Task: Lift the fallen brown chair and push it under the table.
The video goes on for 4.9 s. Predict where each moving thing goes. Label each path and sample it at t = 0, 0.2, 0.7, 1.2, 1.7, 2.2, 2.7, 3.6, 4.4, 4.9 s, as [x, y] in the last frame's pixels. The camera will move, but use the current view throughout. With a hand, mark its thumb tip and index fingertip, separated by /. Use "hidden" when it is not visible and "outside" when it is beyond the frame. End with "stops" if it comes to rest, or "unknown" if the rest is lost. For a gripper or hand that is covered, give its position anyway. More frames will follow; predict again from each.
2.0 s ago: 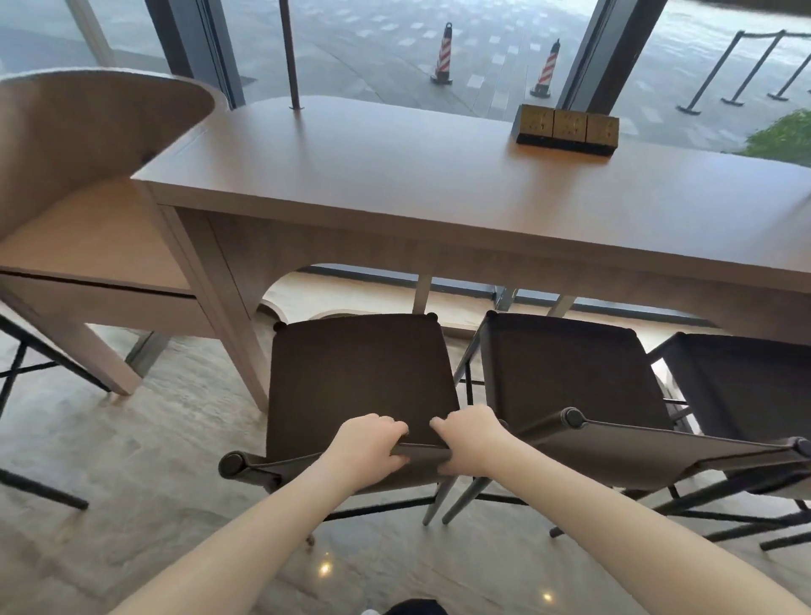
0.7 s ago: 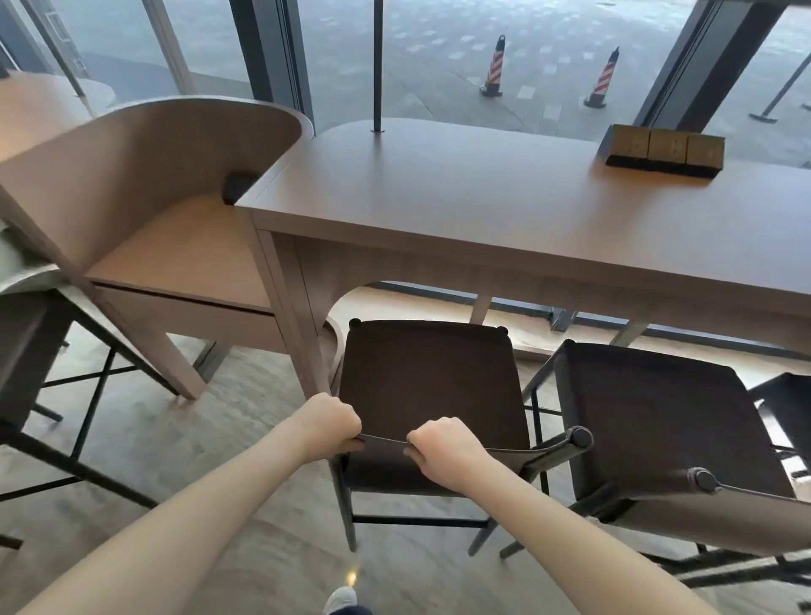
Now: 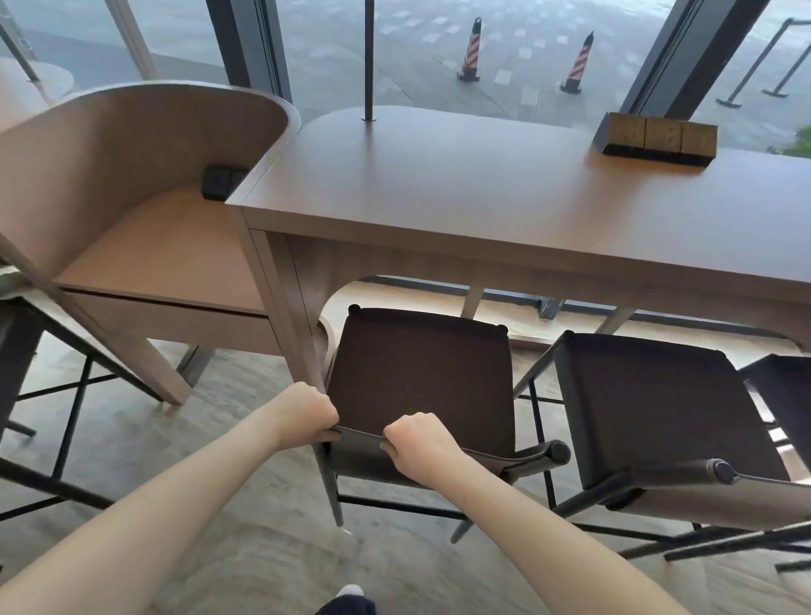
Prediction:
dark brown bar chair: [422, 399] [416, 403] [415, 407] [419, 412] [423, 415] [421, 425] [421, 425] [421, 425] hidden hidden
left hand: [337, 423]/[317, 416] [331, 439]/[311, 431] [357, 442]/[330, 441] [414, 458]/[382, 461] [426, 461]/[393, 467] [364, 368]/[386, 364] [223, 386]/[270, 365] unknown
right hand: [388, 432]/[398, 440] [380, 444]/[392, 449] [424, 455]/[434, 459] [479, 469]/[500, 471] [483, 476]/[507, 478] [499, 380]/[470, 373] [456, 340]/[424, 337] outside outside outside

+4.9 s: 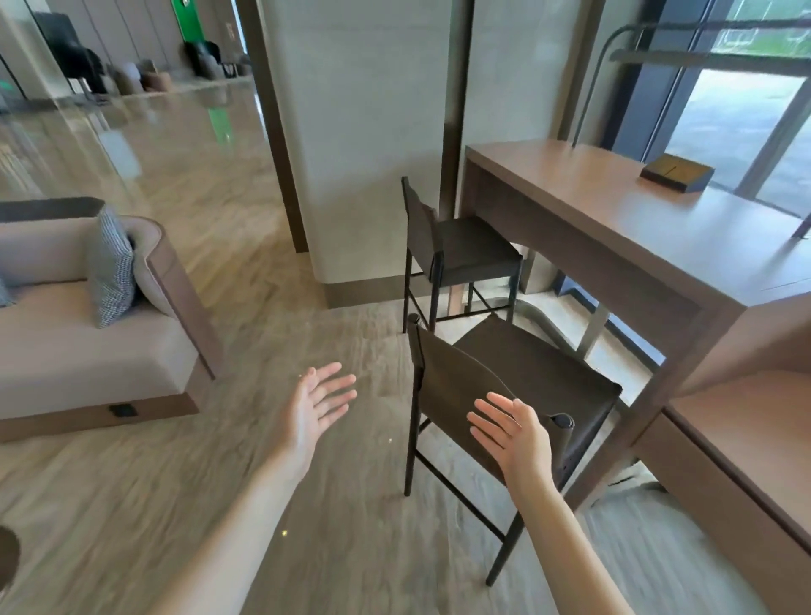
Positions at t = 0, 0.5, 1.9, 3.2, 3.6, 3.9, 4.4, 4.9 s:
dark brown bar chair: [513, 393] [513, 393] [503, 399] [533, 380] [535, 385] [539, 385] [539, 391] [539, 392]
left hand: [313, 369]/[343, 368] [435, 305]/[455, 312] [492, 373]/[480, 372] [553, 348]/[539, 349] [562, 359]/[548, 360] [564, 364]/[550, 365] [556, 372]/[547, 374] [500, 359]/[488, 355]
right hand: [514, 403]/[487, 400] [586, 371]/[561, 364] [529, 412]/[552, 428] [601, 392]/[628, 391] [608, 387]/[637, 405] [612, 408]/[640, 406] [603, 396]/[623, 408] [535, 369]/[546, 375]

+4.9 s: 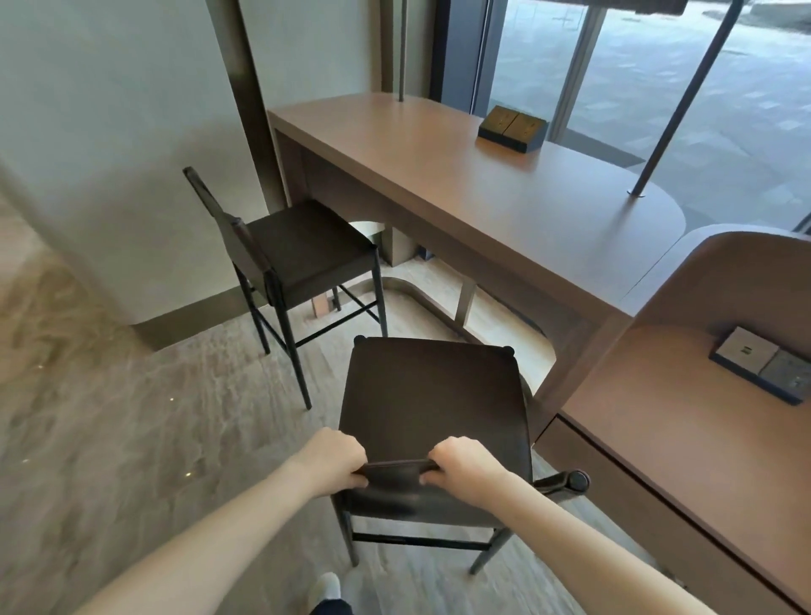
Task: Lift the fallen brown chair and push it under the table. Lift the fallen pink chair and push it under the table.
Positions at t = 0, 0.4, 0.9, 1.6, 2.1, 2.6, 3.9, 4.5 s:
dark brown bar chair: [431, 431] [427, 410] [402, 360] [368, 306] [358, 293] [346, 297] [338, 298] [327, 309]
left hand: [369, 474]/[353, 463] [359, 440]/[343, 432] [361, 372]/[350, 361] [325, 305]/[319, 296] [308, 295]/[304, 288] [294, 301]/[292, 296] [344, 341]/[350, 337] [247, 222]/[275, 227]
right hand: [420, 472]/[436, 468] [412, 444]/[430, 448] [402, 380]/[418, 389] [355, 322]/[366, 336] [332, 310]/[341, 323] [317, 315]/[325, 328] [338, 352]/[355, 362] [407, 241]/[397, 240]

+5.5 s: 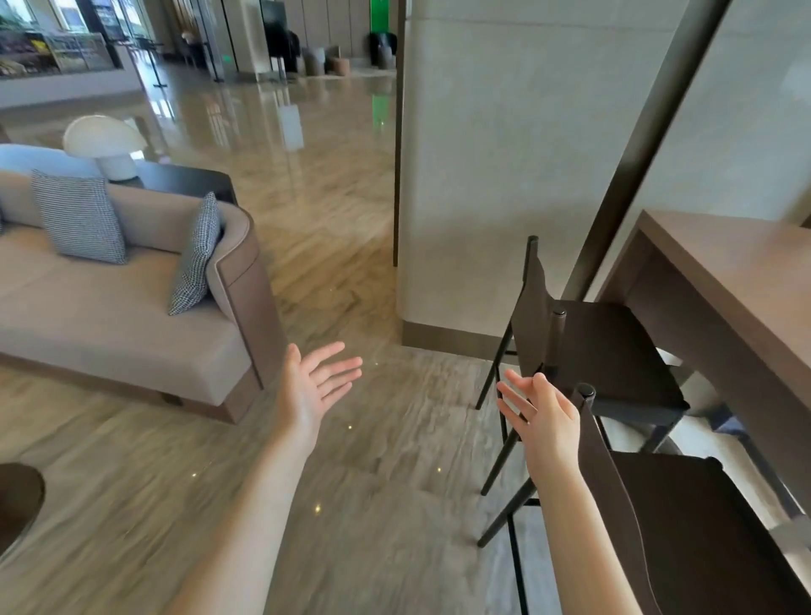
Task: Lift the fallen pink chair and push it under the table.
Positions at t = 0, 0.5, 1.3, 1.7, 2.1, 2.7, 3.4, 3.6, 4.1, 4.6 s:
left hand: [291, 345]/[345, 349] [350, 344]/[394, 351] [232, 283]/[270, 284] [43, 350]/[99, 336] outside outside unknown
right hand: [532, 376]/[509, 387] [606, 394]/[576, 385] [434, 279]/[413, 280] [281, 272]/[261, 282] [117, 320]/[100, 340] outside outside outside unknown

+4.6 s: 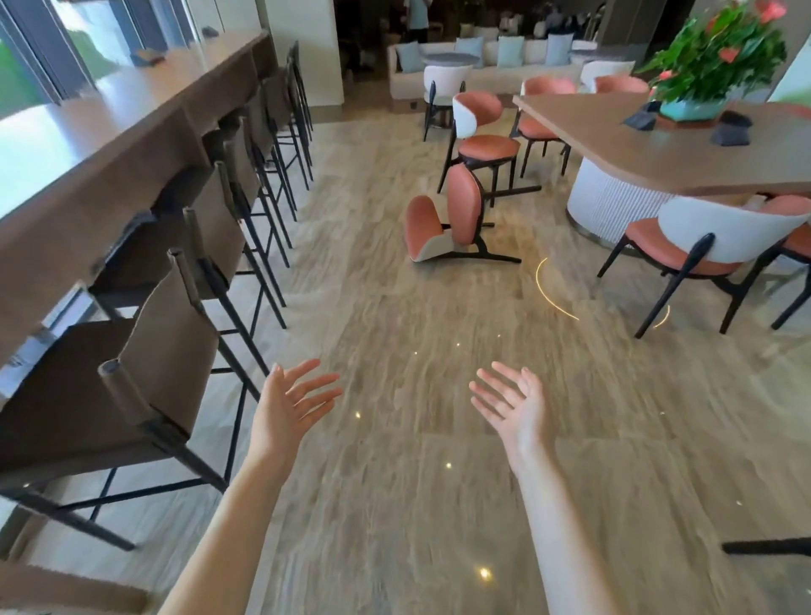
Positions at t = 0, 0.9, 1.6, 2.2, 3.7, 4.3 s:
left hand: [280, 366]/[322, 365] [287, 176]/[310, 181] [332, 127]/[346, 134] [340, 119]/[351, 127] [414, 86]/[419, 94] [427, 93]/[429, 100]
right hand: [522, 372]/[491, 370] [420, 186]/[407, 191] [424, 134]/[415, 139] [413, 124]/[406, 129] [442, 104]/[439, 105] [436, 113]/[436, 113]

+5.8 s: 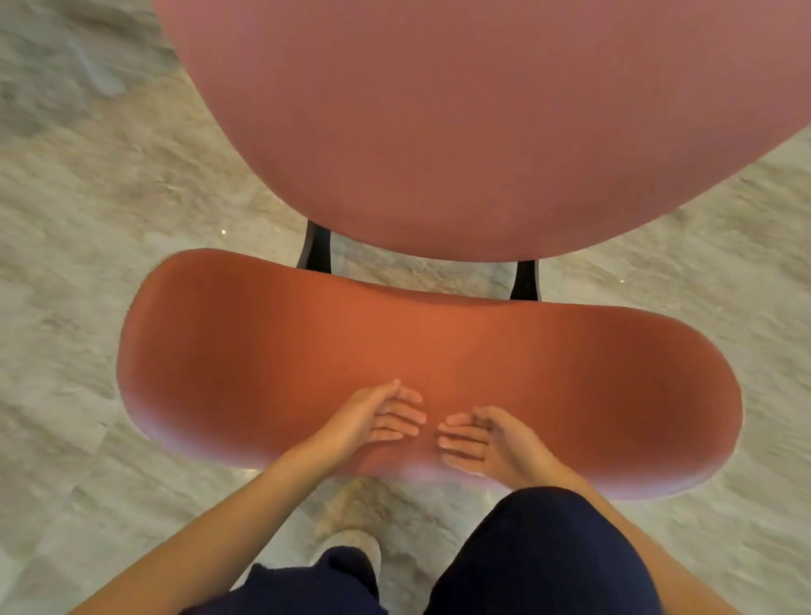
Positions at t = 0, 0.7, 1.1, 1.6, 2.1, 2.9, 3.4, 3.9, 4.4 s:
pink chair with white back: [444, 228] [443, 248] [447, 229] outside outside hidden hidden outside outside
left hand: [397, 380]/[420, 404] [383, 447]/[384, 452] [376, 438]/[372, 443] [395, 357]/[370, 364] outside unknown
right hand: [471, 414]/[450, 427] [454, 440]/[452, 454] [468, 441]/[471, 446] [565, 366]/[558, 411] outside unknown

